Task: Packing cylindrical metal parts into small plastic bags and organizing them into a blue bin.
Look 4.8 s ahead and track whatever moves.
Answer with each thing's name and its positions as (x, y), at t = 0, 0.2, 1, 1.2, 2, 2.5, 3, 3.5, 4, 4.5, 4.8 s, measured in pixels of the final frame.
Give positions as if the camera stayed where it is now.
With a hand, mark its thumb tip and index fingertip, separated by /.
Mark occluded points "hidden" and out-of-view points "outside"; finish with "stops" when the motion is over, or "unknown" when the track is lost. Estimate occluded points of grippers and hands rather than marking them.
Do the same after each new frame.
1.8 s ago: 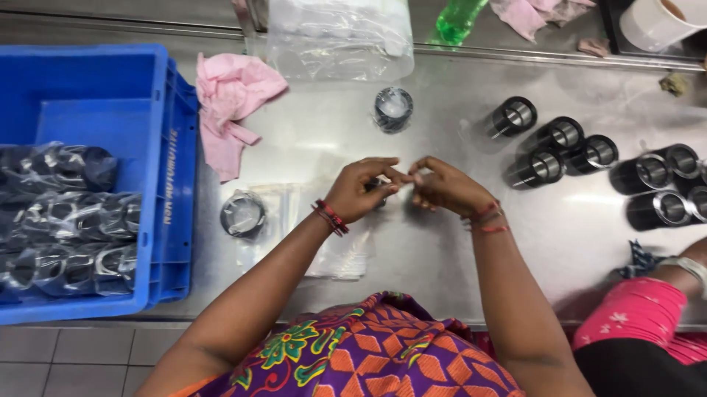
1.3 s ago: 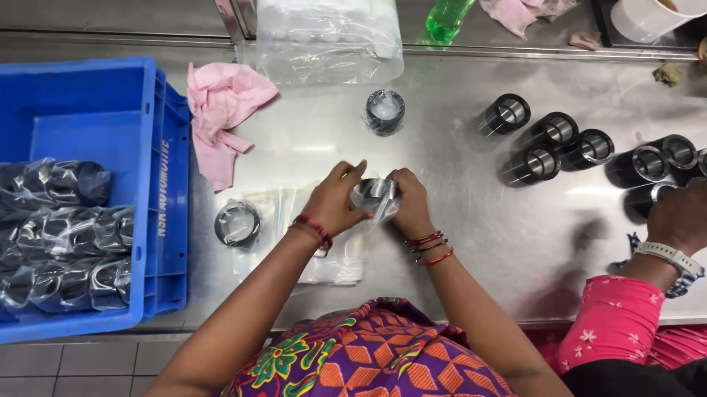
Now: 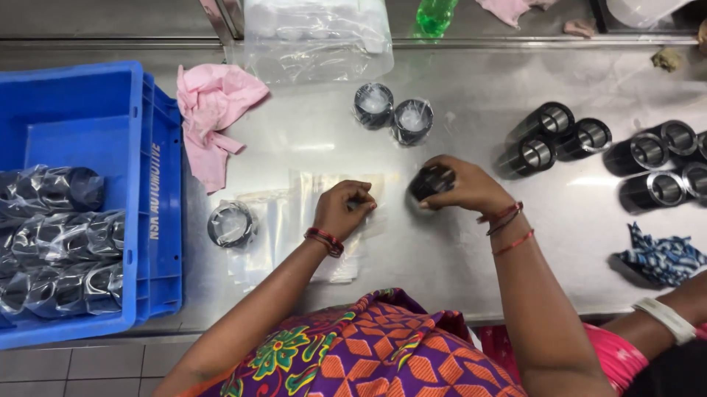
black cylindrical metal ring: (432, 184) (396, 200) (383, 198) (393, 203) (393, 153) stops
black cylindrical metal ring: (531, 154) (531, 154) (531, 154) (531, 154) (484, 178) (376, 206) (379, 201) (408, 201) (450, 139) stops
black cylindrical metal ring: (549, 120) (549, 120) (549, 120) (549, 120) (549, 120) (549, 120) (549, 120) (549, 120) (549, 121) (429, 215) (389, 203)
left hand: (372, 205)/(371, 202) (378, 201)/(377, 196) (378, 204)/(374, 190) (383, 207)/(384, 193) (385, 214)/(386, 210) (390, 205)/(388, 201) (370, 224)/(370, 181) (377, 228)/(368, 189) (373, 224)/(370, 225) (383, 212)/(384, 208) (403, 201)/(415, 190)
right hand: (423, 203)/(428, 164) (395, 189)/(403, 180) (391, 215)/(397, 191) (390, 216)/(400, 197) (464, 199)/(488, 161) (424, 223)/(415, 194) (375, 209)/(389, 198) (412, 203)/(419, 195) (528, 146)/(552, 104) (420, 213)/(424, 192) (424, 231)/(415, 193)

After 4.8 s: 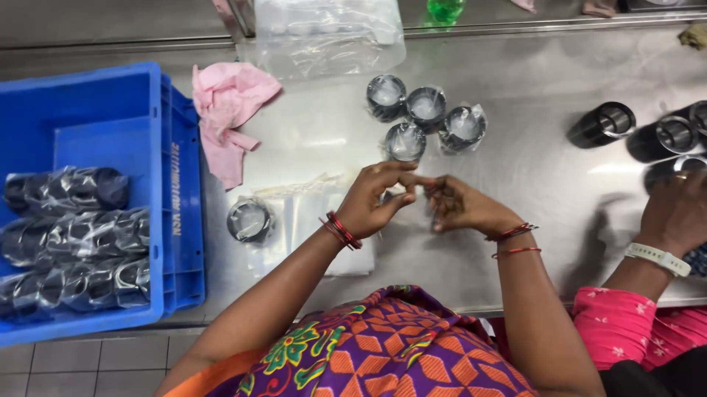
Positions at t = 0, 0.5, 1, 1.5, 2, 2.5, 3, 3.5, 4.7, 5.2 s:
black cylindrical metal ring: (405, 143) (405, 143) (405, 143) (405, 143) (405, 143) (405, 143) (405, 143) (405, 143) (276, 173) (156, 227)
black cylindrical metal ring: (395, 198) (382, 204) (390, 189) (327, 163) (327, 163) (327, 163) (327, 163) (337, 163) (241, 189) (152, 225)
black cylindrical metal ring: (606, 124) (606, 124) (606, 124) (585, 134) (444, 202) (356, 228) (372, 220) (412, 157) (243, 190) (152, 226)
left hand: (410, 197)/(422, 185) (374, 217)/(370, 171) (366, 215)/(360, 202) (376, 237)/(372, 237) (378, 218)/(378, 212) (383, 206)/(380, 198) (372, 218)/(365, 207) (360, 198)/(354, 166) (254, 223)/(225, 149) (167, 251)/(179, 193)
right hand: (432, 227)/(423, 188) (388, 201)/(393, 190) (393, 193)/(397, 181) (559, 122)/(617, 96) (436, 222)/(438, 176) (388, 250)/(382, 207) (388, 240)/(382, 206) (427, 159)/(433, 148) (264, 218)/(253, 147) (173, 252)/(124, 205)

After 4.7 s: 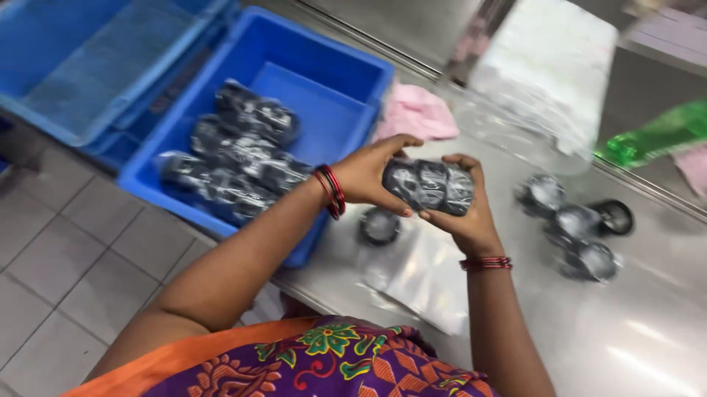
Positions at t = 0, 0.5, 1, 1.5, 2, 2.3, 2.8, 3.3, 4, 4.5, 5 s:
black metal ring in plastic bag: (541, 195) (541, 195) (541, 195) (554, 208) (527, 222) (509, 225) (308, 93) (288, 98) (281, 83) stops
black cylindrical metal ring: (572, 225) (572, 225) (572, 225) (572, 225) (564, 254) (566, 253) (346, 103) (311, 109) (311, 103) stops
black cylindrical metal ring: (457, 190) (327, 167) (344, 157) stops
black cylindrical metal ring: (590, 261) (590, 261) (590, 261) (615, 257) (561, 244) (533, 238) (328, 97) (302, 104) (295, 92) stops
black cylindrical metal ring: (402, 181) (307, 161) (301, 147) (295, 131) stops
black cylindrical metal ring: (431, 185) (316, 162) (315, 143) stops
black cylindrical metal ring: hidden hidden hidden hidden hidden (633, 300) (633, 300) (633, 300) (633, 300) (601, 291) (510, 301)
left hand: (405, 214)/(419, 146) (300, 187)/(335, 151) (334, 173)/(351, 123) (516, 221)/(544, 185) (511, 231)/(536, 213) (502, 251)/(510, 211) (322, 126)/(341, 84) (303, 127)/(307, 93) (414, 252)/(428, 228) (469, 299)/(466, 294) (480, 285)/(480, 283)
right hand: (421, 216)/(447, 159) (321, 192)/(318, 136) (514, 203)/(569, 195) (579, 252)/(619, 244) (535, 257)/(559, 230) (523, 258)/(546, 223) (364, 70)/(352, 73) (323, 67)/(323, 79) (551, 286)/(581, 293) (581, 289)/(638, 296) (527, 318)/(537, 290)

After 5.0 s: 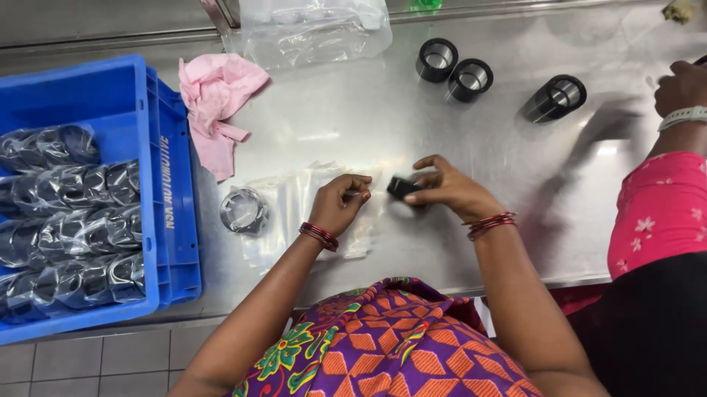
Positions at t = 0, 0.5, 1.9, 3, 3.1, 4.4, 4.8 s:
black cylindrical metal ring: (470, 81) (470, 81) (461, 119) (387, 190) (386, 187) (426, 119) (426, 119)
black cylindrical metal ring: (403, 190) (387, 192) (387, 103) stops
black cylindrical metal ring: hidden hidden hidden (485, 124) (485, 124) (402, 189) (396, 188)
left hand: (366, 195)/(365, 194) (377, 172)/(377, 169) (369, 195)/(370, 198) (381, 200)/(380, 176) (381, 196)/(379, 180) (386, 186)/(386, 182) (386, 176)/(385, 171)
right hand: (413, 198)/(416, 164) (380, 217)/(383, 172) (446, 139)/(466, 97) (389, 195)/(398, 186) (392, 199)/(401, 184) (406, 187)/(422, 170) (389, 207)/(388, 174)

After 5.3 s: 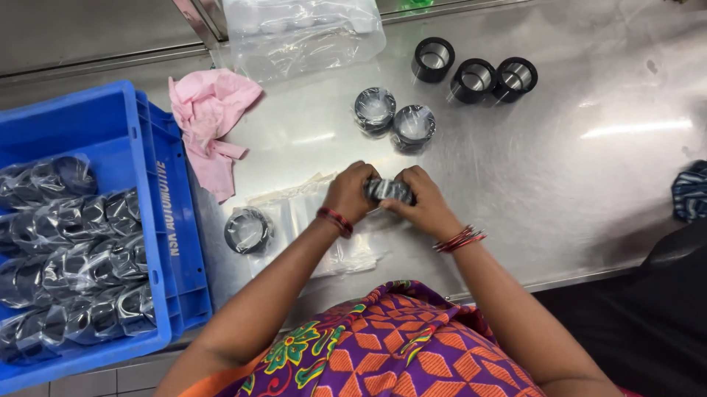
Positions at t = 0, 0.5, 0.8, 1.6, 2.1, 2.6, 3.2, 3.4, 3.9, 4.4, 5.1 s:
black cylindrical metal ring: (433, 60) (433, 60) (433, 60) (433, 60) (433, 60) (433, 60) (452, 148) (428, 218) (391, 222) (390, 215) (430, 160)
black cylindrical metal ring: (472, 81) (469, 84) (463, 122) (386, 203) (383, 200) (381, 168) stops
black cylindrical metal ring: (514, 78) (514, 78) (514, 78) (514, 78) (514, 78) (514, 78) (514, 78) (514, 78) (514, 78) (514, 78) (498, 85)
black cylindrical metal ring: (389, 192) (344, 150) stops
left hand: (378, 194)/(375, 180) (381, 234)/(378, 228) (376, 210)/(374, 209) (387, 185)/(387, 182) (371, 201)/(369, 188) (367, 243)/(365, 236) (378, 231)/(377, 227) (385, 222)/(384, 219) (389, 214)/(389, 206) (375, 223)/(376, 206) (368, 225)/(364, 227)
right hand: (387, 207)/(395, 187) (434, 101)/(448, 51) (457, 148)/(460, 100) (382, 228)/(376, 181) (394, 226)/(390, 195) (410, 150)/(416, 113) (444, 176)/(446, 131) (430, 230)/(415, 195) (389, 241)/(379, 204) (391, 236)/(387, 210) (482, 99)/(516, 52)

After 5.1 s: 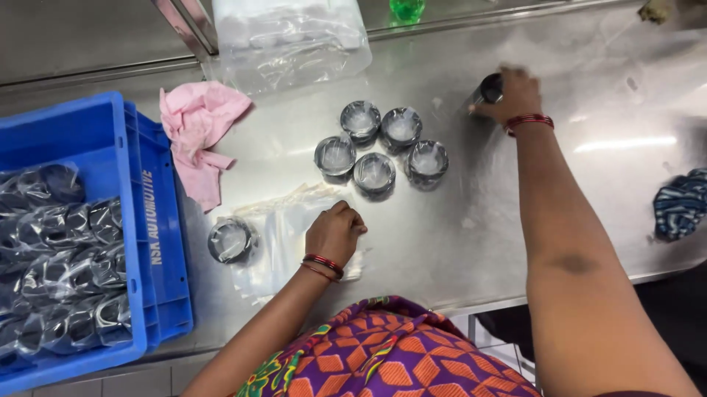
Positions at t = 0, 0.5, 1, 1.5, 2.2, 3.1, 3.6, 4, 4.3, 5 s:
black cylindrical metal ring: (426, 163) (426, 163) (426, 163) (426, 163) (426, 163) (418, 180) (297, 174) (133, 166) (125, 151) (115, 175)
black cylindrical metal ring: (374, 175) (374, 175) (374, 175) (374, 175) (374, 175) (349, 195) (332, 207) (102, 180) (100, 163) (95, 194)
black cylindrical metal ring: (493, 89) (426, 212) (395, 230) (366, 245) (438, 151) (408, 176) (336, 218) (73, 192) (75, 168) (67, 191)
black cylindrical metal ring: (335, 158) (335, 158) (335, 158) (335, 158) (345, 157) (386, 168) (320, 202) (98, 182) (97, 167) (92, 197)
left hand: (363, 227)/(359, 230) (383, 228)/(381, 223) (381, 234)/(376, 227) (355, 251)/(360, 224) (348, 186)/(342, 134) (395, 200)/(385, 155) (330, 228)/(313, 190) (34, 156)/(77, 155) (71, 139)/(87, 133) (99, 153)/(132, 158)
right hand: (478, 104)/(511, 57) (438, 229)/(428, 185) (387, 273)/(371, 235) (390, 252)/(384, 219) (449, 163)/(451, 144) (410, 203)/(421, 149) unknown

